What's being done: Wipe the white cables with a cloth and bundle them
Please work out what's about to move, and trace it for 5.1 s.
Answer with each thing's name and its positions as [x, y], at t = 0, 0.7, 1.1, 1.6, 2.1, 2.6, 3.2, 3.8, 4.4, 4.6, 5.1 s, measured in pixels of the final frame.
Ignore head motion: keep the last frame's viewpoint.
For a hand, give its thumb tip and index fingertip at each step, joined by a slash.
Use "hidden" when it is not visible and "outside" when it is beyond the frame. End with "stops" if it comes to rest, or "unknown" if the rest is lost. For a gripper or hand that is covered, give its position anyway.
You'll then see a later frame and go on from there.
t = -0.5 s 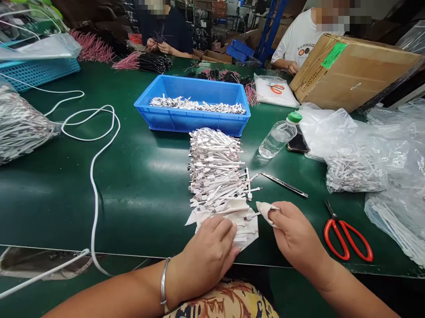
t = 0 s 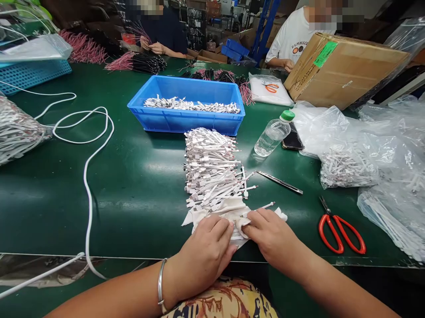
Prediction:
small white wiping cloth: [249, 223] [257, 232] [261, 227] [262, 228] [259, 229] [271, 226] [274, 226] [273, 225] [245, 223] stops
left hand: [233, 247]/[237, 231] [232, 244]/[244, 230] [231, 244]/[243, 231] [231, 244]/[243, 232] [232, 245]/[243, 231] [221, 229]/[227, 229] [222, 229]/[225, 231] [221, 221]/[222, 228] [231, 246]/[234, 225] stops
right hand: [251, 230]/[243, 233] [261, 239]/[252, 241] [267, 233]/[262, 235] [267, 234]/[262, 237] [264, 237]/[257, 239] [278, 234]/[264, 226] [280, 236]/[267, 225] [278, 236]/[265, 223] [248, 233]/[243, 237] stops

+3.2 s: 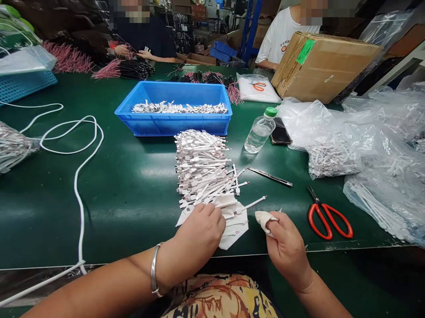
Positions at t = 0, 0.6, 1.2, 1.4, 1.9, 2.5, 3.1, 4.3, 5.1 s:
small white wiping cloth: [265, 220] [265, 219] [238, 219] [237, 219] [236, 218] [253, 226] [254, 224] [261, 221] [235, 223]
small batch of short white cables: [230, 225] [228, 225] [227, 228] [226, 228] [226, 228] [229, 225] [224, 226] [217, 227] [225, 230]
left hand: [215, 227]/[218, 229] [214, 219]/[215, 226] [225, 242]/[227, 222] [223, 241]/[227, 221] [224, 242]/[226, 223] [222, 242]/[231, 226] [209, 233]/[215, 236] [205, 227]/[196, 232] [225, 250]/[227, 231]
right hand: [271, 229]/[258, 219] [270, 229]/[257, 217] [241, 228]/[237, 233] [238, 227]/[239, 231] [239, 225]/[237, 230] [259, 231]/[249, 233] [255, 228]/[250, 231] [259, 226]/[257, 233] [240, 233]/[236, 238]

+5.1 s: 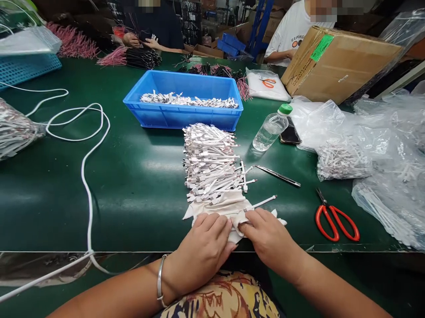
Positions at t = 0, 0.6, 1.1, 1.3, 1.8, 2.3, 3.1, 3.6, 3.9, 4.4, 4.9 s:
small white wiping cloth: [243, 219] [245, 224] [245, 225] [243, 225] [244, 226] [283, 211] [307, 219] [258, 217] [253, 219] [253, 217] [251, 216]
small batch of short white cables: [233, 225] [233, 225] [233, 225] [232, 225] [233, 225] [240, 223] [234, 224] [220, 224] [217, 220] stops
left hand: [233, 244]/[235, 226] [234, 245]/[235, 225] [234, 244]/[235, 225] [233, 245]/[236, 227] [232, 242]/[236, 227] [236, 225]/[245, 216] [240, 213]/[240, 219] [202, 218]/[211, 221] [198, 218]/[209, 206] [195, 213]/[205, 208] [202, 210]/[205, 218]
right hand: [248, 228]/[243, 233] [250, 231]/[248, 238] [251, 232]/[250, 238] [246, 234]/[243, 239] [248, 238]/[241, 240] [286, 219]/[278, 213] [295, 220]/[300, 204] [246, 226]/[244, 210] [242, 223]/[241, 212] [242, 219]/[241, 209] [242, 218]/[240, 216]

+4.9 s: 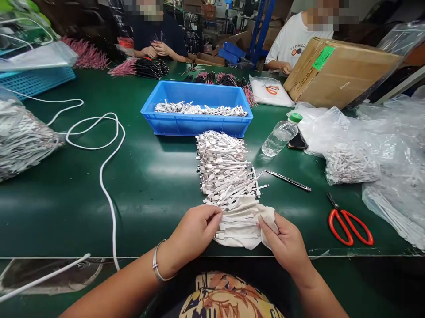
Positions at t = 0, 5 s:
small white wiping cloth: [268, 221] [402, 147]
left hand: [221, 215]/[224, 223] [301, 306]/[295, 288]
right hand: [260, 223]/[256, 220] [399, 140]/[392, 122]

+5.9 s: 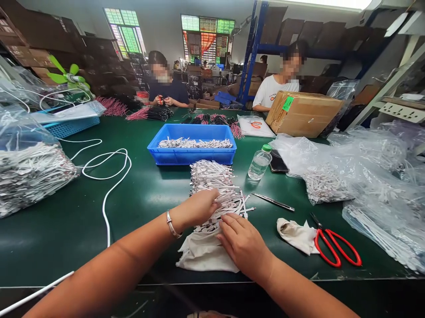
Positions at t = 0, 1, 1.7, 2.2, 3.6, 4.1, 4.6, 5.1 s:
handful of short white cables: [224, 208] [183, 211] [166, 225] [199, 233] [217, 213] [215, 214] [212, 215] [211, 216]
left hand: [218, 203]/[218, 205] [192, 214]/[189, 218] [178, 219]/[180, 221] [213, 232]/[231, 236] [216, 199]/[222, 205] [219, 204]/[223, 209] [217, 202]/[222, 208] [216, 201]/[219, 206]
right hand: [221, 235]/[216, 224] [193, 235]/[206, 189] [179, 229]/[178, 209] [187, 274]/[177, 255] [212, 217]/[205, 225] [208, 221]/[202, 232] [212, 219]/[202, 231] [214, 214]/[201, 230]

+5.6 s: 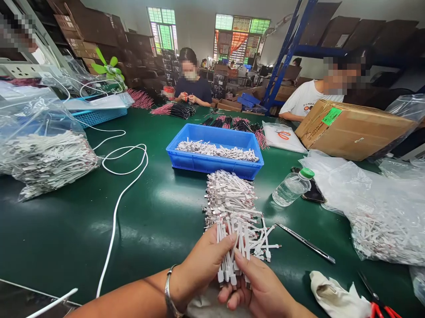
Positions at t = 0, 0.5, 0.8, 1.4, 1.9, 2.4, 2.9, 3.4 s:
handful of short white cables: [232, 252] [237, 245] [237, 242] [237, 244] [231, 253] [229, 256] [228, 265] [235, 281]
left hand: [238, 234]/[239, 235] [236, 244]/[242, 224] [241, 236]/[248, 226] [239, 231]/[242, 224] [237, 231]/[245, 234] [243, 239]/[247, 242] [243, 245]/[245, 242] [256, 271]/[256, 274]
right hand: [237, 249]/[219, 260] [234, 249]/[223, 252] [233, 252]/[225, 251] [235, 247]/[226, 251] [234, 251]/[219, 269] [233, 256]/[216, 277] [229, 264]/[212, 289] [249, 239]/[244, 241]

